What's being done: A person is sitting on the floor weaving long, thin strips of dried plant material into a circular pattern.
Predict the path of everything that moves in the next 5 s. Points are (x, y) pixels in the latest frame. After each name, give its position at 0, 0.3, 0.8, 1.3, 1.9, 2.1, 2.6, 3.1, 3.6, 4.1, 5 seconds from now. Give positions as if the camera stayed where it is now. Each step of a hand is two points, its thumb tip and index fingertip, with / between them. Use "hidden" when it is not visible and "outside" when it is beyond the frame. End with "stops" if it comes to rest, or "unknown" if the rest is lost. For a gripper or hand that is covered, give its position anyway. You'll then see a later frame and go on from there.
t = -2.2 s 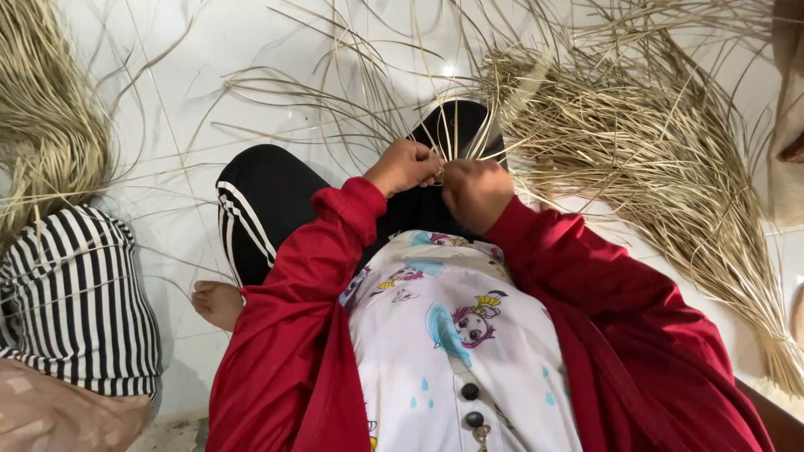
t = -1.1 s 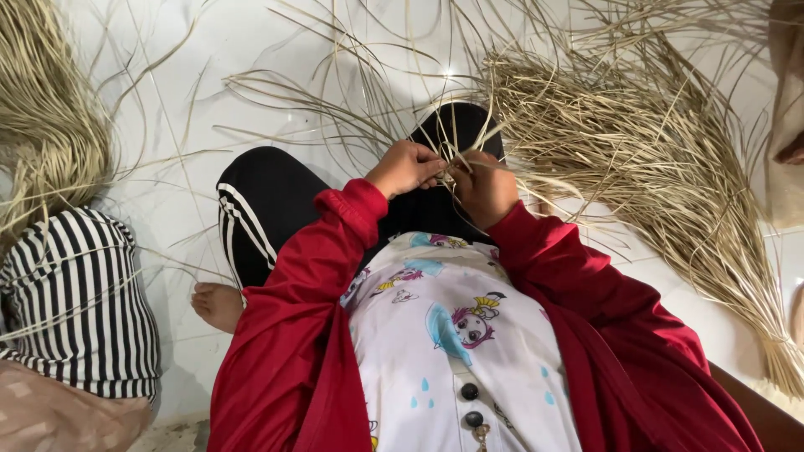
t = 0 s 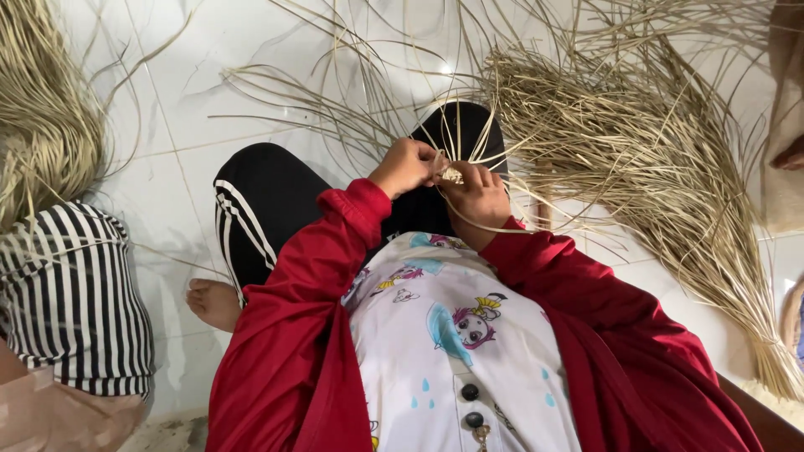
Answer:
small circular straw weaving with radiating strands: (451, 176) (454, 169) (453, 172) (457, 179) (460, 171) (463, 173) (469, 176) (461, 180) (467, 168) stops
left hand: (446, 164)/(442, 165) (446, 162)/(443, 166) (447, 161)/(445, 164) (446, 169)/(446, 171) (447, 161)/(447, 163) (450, 164)/(448, 166) (461, 175)/(453, 176) (453, 167)/(445, 179) (438, 135)/(428, 145) (407, 121)/(405, 132) (449, 84)/(447, 62)
right hand: (445, 188)/(443, 185) (451, 177)/(449, 193) (459, 162)/(457, 183) (470, 164)/(479, 163) (464, 251)/(470, 248) (568, 296)/(570, 303) (460, 180)/(453, 134) (581, 9)/(582, 22) (564, 69)/(563, 60) (549, 70)/(543, 69) (452, 72)/(447, 72)

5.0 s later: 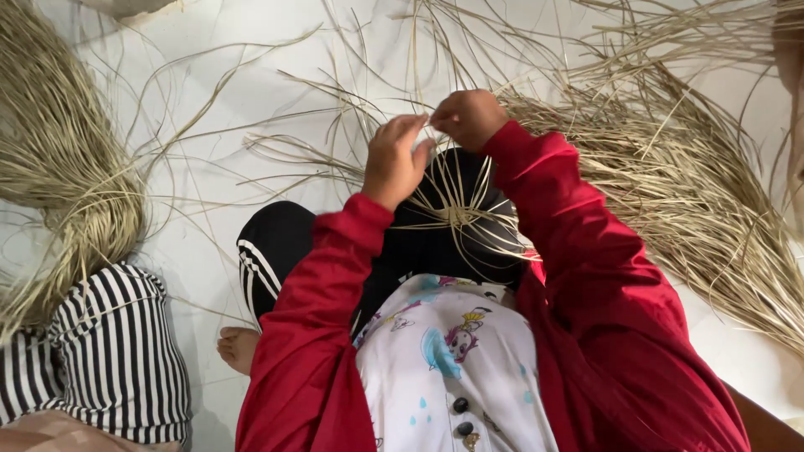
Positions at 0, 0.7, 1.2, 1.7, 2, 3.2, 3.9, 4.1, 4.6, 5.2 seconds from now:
small circular straw weaving with radiating strands: (457, 216) (457, 216) (457, 216) (457, 216) (457, 216) (457, 216) (457, 216) (457, 216) (457, 216) (445, 204)
long thin dried straw strip: (428, 122) (414, 115) (352, 101) (417, 118) (398, 93) (398, 138) (426, 146) (428, 144) (435, 149) (443, 154)
left hand: (432, 137)/(427, 118) (395, 121)/(393, 137) (143, 116)/(126, 101) (404, 111)/(403, 129) (235, 91)/(259, 109) (334, 103)/(343, 99) (260, 105)/(260, 99) (262, 104)/(260, 98) (415, 173)/(421, 175) (434, 193)/(434, 193)
right hand: (438, 122)/(433, 123) (437, 101)/(434, 106) (500, 101)/(500, 115) (437, 107)/(433, 115) (527, 89)/(526, 94) (457, 169)/(455, 183) (588, 187)/(579, 176) (591, 184)/(581, 177) (660, 61)/(660, 37) (453, 194)/(455, 194)

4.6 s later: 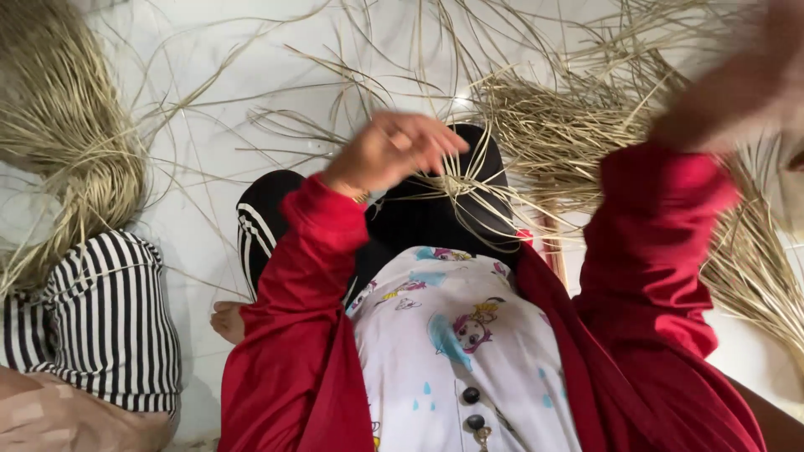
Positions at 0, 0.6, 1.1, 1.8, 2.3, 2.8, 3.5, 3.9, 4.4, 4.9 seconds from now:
left hand: (426, 142)/(432, 146) (437, 172)/(437, 172) (442, 177)/(439, 178) (445, 176)/(439, 178) (439, 174)/(441, 178) (442, 170)/(444, 173) (443, 170)/(444, 173) (441, 165)/(442, 168) (444, 161)/(446, 164) (451, 169)/(448, 177)
right hand: (688, 40)/(691, 12) (457, 173)/(459, 175) (452, 173)/(454, 171) (445, 166)/(449, 170) (446, 188)/(442, 181) (453, 193)/(449, 200) (461, 171)/(469, 174) (443, 206)/(445, 202) (578, 290)/(591, 293) (466, 149)/(476, 142)

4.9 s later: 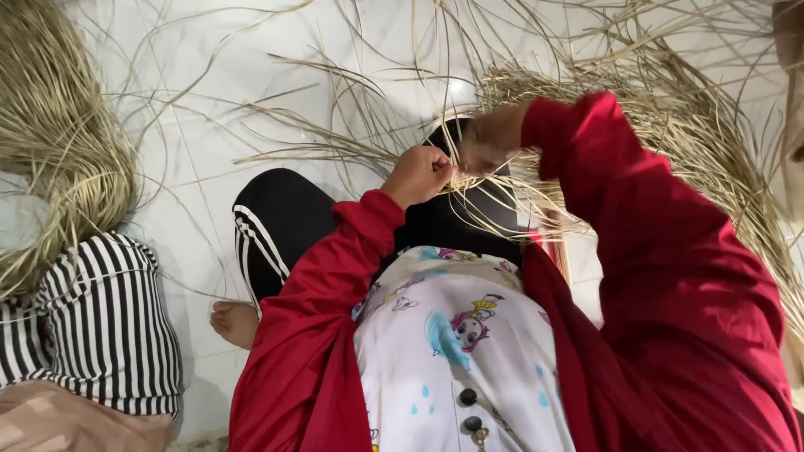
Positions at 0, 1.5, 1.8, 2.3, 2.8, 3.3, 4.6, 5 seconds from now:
long thin dried straw strip: hidden hidden hidden (503, 109) (458, 87) (411, 50) (282, 66) (452, 74)
left hand: (449, 171)/(446, 178) (410, 136)/(398, 148) (409, 135)/(397, 148) (450, 123)/(452, 113) (446, 76)/(456, 98) (268, 47)/(278, 45) (212, 40)/(208, 30) (449, 93)/(458, 91)
right hand: (463, 150)/(472, 142) (547, 160)/(544, 157) (539, 159)/(540, 155) (557, 124)/(551, 122) (466, 84)/(461, 76) (540, 64)/(534, 67) outside (456, 67)/(448, 71)

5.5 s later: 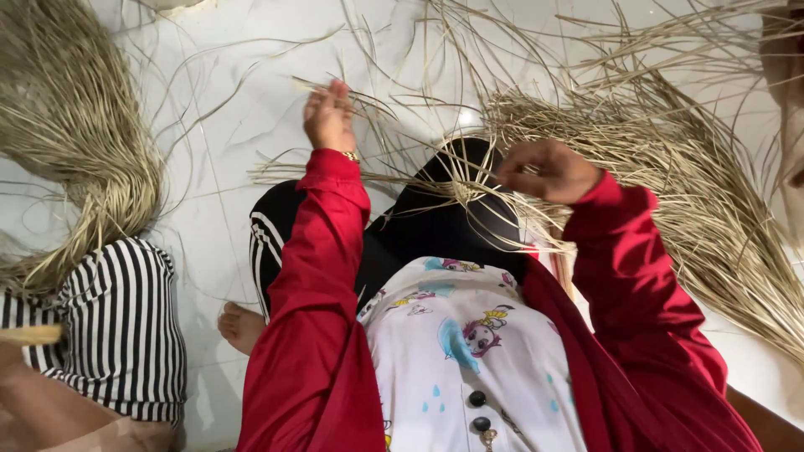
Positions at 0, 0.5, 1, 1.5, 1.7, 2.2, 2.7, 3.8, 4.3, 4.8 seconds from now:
long thin dried straw strip: (421, 136) (429, 141) (468, 108) (457, 173) (457, 175) hidden hidden hidden hidden hidden
left hand: (327, 91)/(317, 88) (283, 89)/(284, 82) (372, 83)/(379, 80) (449, 178)/(448, 182) (448, 183)/(448, 188) (445, 183)/(449, 188) (438, 185)/(441, 191) (449, 185)/(450, 188) (449, 185)/(448, 189) (449, 178)/(441, 194)
right hand: (507, 185)/(504, 188) (567, 189)/(556, 185) (780, 88)/(758, 72) (461, 182)/(466, 183) (459, 185)/(465, 184) (459, 185)/(457, 182) (461, 96)/(461, 89) (460, 184)/(466, 188) stops

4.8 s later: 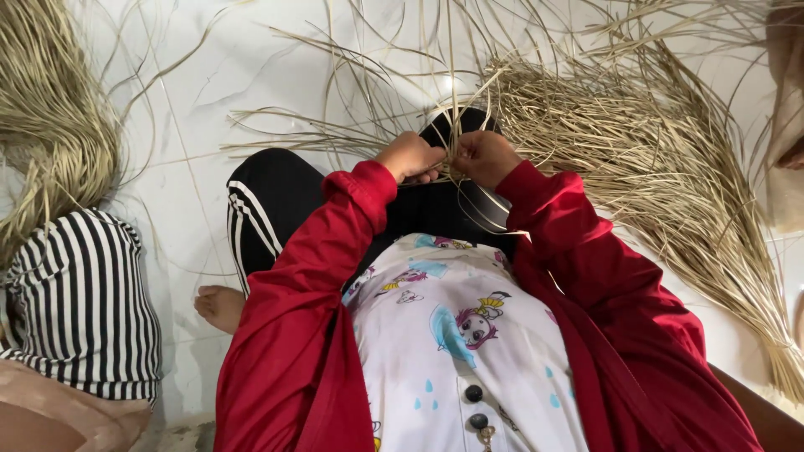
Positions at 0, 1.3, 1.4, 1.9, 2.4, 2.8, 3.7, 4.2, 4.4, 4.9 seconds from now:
small circular straw weaving with radiating strands: (451, 169) (454, 168) (454, 167) (457, 164) (468, 171) (465, 169) (457, 169) stops
left hand: (443, 154)/(435, 171) (443, 156)/(434, 149) (443, 157)/(430, 155) (442, 154)/(441, 158) (450, 159)/(450, 166) (456, 161)/(448, 164) (456, 152)/(441, 164) (456, 164)/(439, 166) stops
right hand: (453, 166)/(461, 168) (455, 164)/(463, 166) (454, 164)/(462, 165) (446, 171)/(448, 172) (571, 201)/(582, 188) (467, 179)/(478, 164) (468, 185)/(469, 187) (457, 191)/(470, 177) (460, 181)/(474, 171) (466, 183)/(473, 189)

